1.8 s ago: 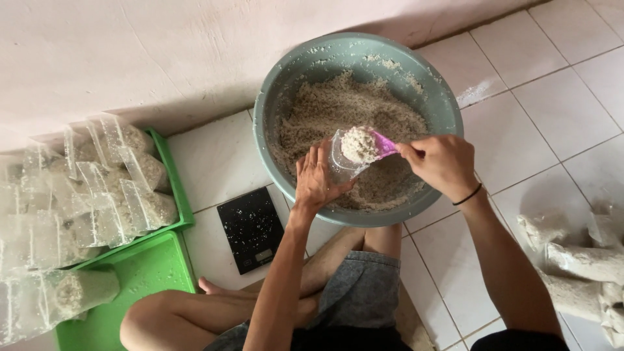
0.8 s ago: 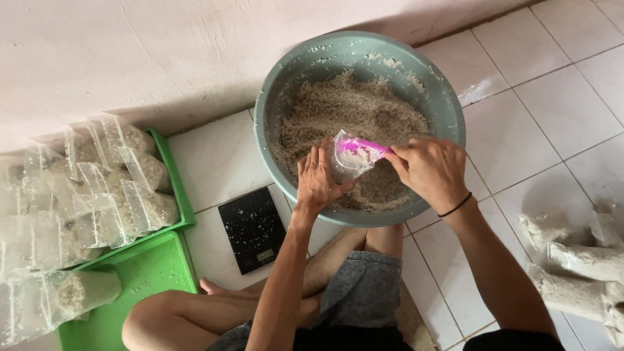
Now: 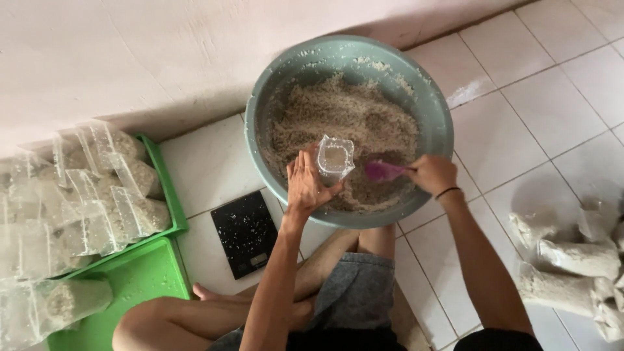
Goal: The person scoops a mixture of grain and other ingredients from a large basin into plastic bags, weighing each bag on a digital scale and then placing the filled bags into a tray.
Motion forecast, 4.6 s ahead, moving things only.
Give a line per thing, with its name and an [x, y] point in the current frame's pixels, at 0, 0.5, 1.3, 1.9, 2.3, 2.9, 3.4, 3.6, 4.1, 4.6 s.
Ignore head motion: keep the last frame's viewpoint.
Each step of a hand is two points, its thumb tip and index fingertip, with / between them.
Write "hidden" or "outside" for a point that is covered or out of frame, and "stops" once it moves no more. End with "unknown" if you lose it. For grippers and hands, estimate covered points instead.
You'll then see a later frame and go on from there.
pink plastic scoop: [389, 171] [380, 183] [389, 164] [377, 140] [368, 150] [360, 146] [386, 144] [396, 150] [379, 183] [380, 185]
right hand: [403, 172]/[407, 172] [386, 177]/[402, 185] [402, 162]/[421, 174] [395, 142]/[413, 158] [384, 152]/[394, 157] [379, 149]/[386, 150] [408, 151]/[413, 157] [411, 156]/[423, 165] [386, 176]/[402, 182] [389, 178]/[409, 186]

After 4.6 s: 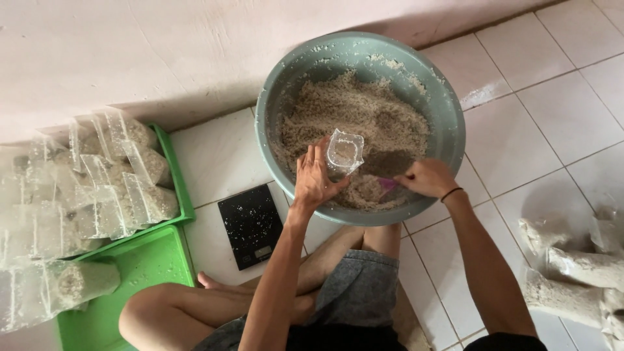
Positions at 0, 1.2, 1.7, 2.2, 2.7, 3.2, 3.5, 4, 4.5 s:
pink plastic scoop: [387, 184] [374, 145] [368, 141] [370, 142] [394, 170] [378, 180] stops
right hand: [397, 177]/[417, 186] [392, 147]/[410, 164] [388, 148]/[395, 149] [389, 153]/[398, 151] [408, 171]/[420, 180] [341, 145]/[339, 128] [346, 139]/[344, 135] [363, 158]/[363, 148] [388, 167]/[384, 150]

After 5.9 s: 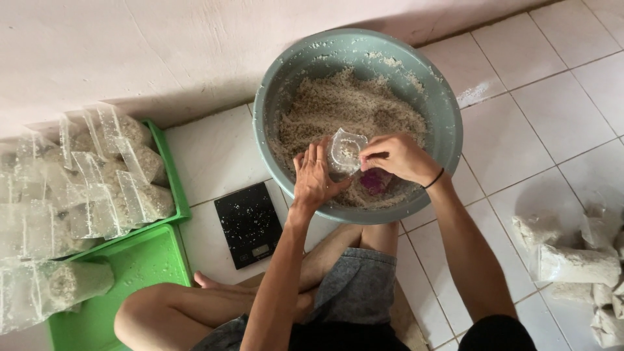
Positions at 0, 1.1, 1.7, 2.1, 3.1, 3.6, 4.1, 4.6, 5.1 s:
clear plastic bag of grain: [347, 153] [338, 157] [329, 158] [327, 158] [229, 200] [244, 220] [246, 218] [252, 211] [252, 211]
left hand: [353, 182]/[327, 138] [326, 141]/[332, 139] [304, 153]/[305, 151] [310, 157]/[307, 153] [208, 213]/[205, 214] [227, 228]/[228, 227] [228, 232]/[226, 225] [223, 245]/[226, 238] [224, 244]/[229, 239]
right hand: [361, 164]/[356, 160] [346, 174]/[350, 172] [351, 168]/[351, 164] [348, 168]/[349, 165] [250, 192]/[251, 189] [258, 215]/[261, 215] [270, 223]/[263, 213] [285, 219]/[276, 212] [285, 219]/[277, 216]

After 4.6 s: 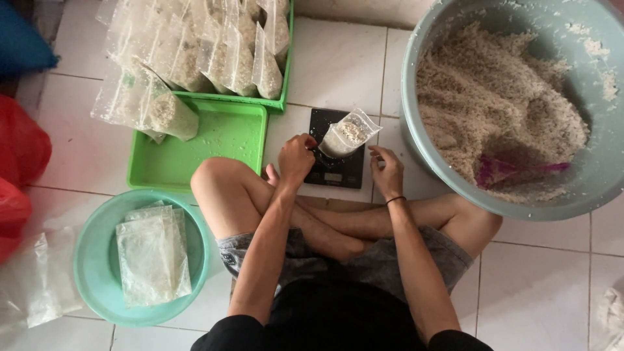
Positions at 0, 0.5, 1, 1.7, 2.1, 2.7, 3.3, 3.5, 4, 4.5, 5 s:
pink plastic scoop: [511, 170] [511, 170] [511, 170] [511, 170] [511, 170] [511, 170] [511, 170] [498, 172] [525, 163] [517, 169] [580, 158]
clear plastic bag of grain: [346, 135] [346, 135] [346, 135] [347, 134] [344, 131] [512, 110] [511, 131] [510, 131] [498, 130] stops
left hand: [307, 151]/[314, 146] [308, 151]/[315, 148] [308, 148]/[314, 146] [324, 153]/[327, 125] [322, 132]/[323, 130] [496, 98]/[491, 92] [500, 124]/[495, 112] [499, 159]/[494, 114] [495, 163]/[475, 117] [486, 163]/[471, 117] [483, 162]/[473, 109]
right hand: [374, 159]/[369, 147] [373, 159]/[368, 151] [373, 157]/[367, 152] [365, 141]/[368, 134] [368, 136]/[370, 135] [548, 131]/[553, 127] [547, 152]/[545, 149] [544, 165]/[542, 169] [548, 175]/[557, 174] [551, 177]/[549, 181] [616, 180]/[620, 185]

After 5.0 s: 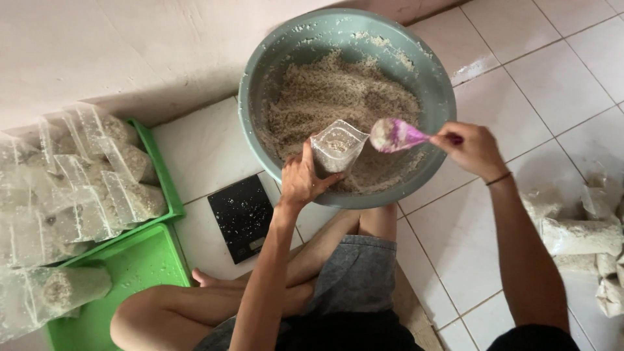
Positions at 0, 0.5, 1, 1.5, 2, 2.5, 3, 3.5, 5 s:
pink plastic scoop: [406, 136] [380, 118] [376, 124] [376, 122] [406, 120] [395, 162] stops
clear plastic bag of grain: [337, 148] [335, 152] [335, 153] [336, 153] [339, 147] [336, 148] [320, 147] [300, 133] [239, 213]
left hand: [342, 180]/[312, 143] [340, 181]/[314, 137] [340, 181]/[314, 136] [340, 181]/[314, 134] [343, 180]/[317, 139] [314, 153]/[312, 149] [294, 149]/[295, 146] [272, 138]/[273, 139] [222, 229]/[216, 222]
right hand: [433, 141]/[438, 143] [413, 125]/[416, 127] [406, 127]/[415, 137] [406, 126]/[415, 132] [426, 138]/[429, 138] [352, 156]/[357, 147] [336, 153]/[340, 151] [323, 141]/[325, 141] [257, 212]/[254, 206]

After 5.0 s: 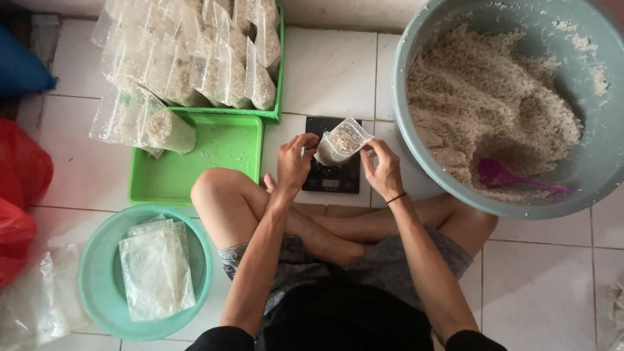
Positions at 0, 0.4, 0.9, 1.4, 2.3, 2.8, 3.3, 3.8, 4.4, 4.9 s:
left hand: [317, 149]/[317, 139] [302, 159]/[310, 151] [304, 163]/[311, 154] [306, 174]/[308, 137] [342, 156]/[333, 124] [327, 131]/[321, 126] [320, 125]/[318, 124] [317, 130]/[316, 127] [320, 132]/[320, 132] [326, 135]/[324, 133]
right hand: [362, 150]/[362, 143] [382, 159]/[380, 153] [376, 162]/[373, 157] [374, 163]/[371, 158] [333, 152]/[338, 121] [344, 132]/[348, 129] [345, 131]/[350, 126] [343, 132]/[347, 129] [340, 134]/[344, 130] [340, 137]/[343, 131]

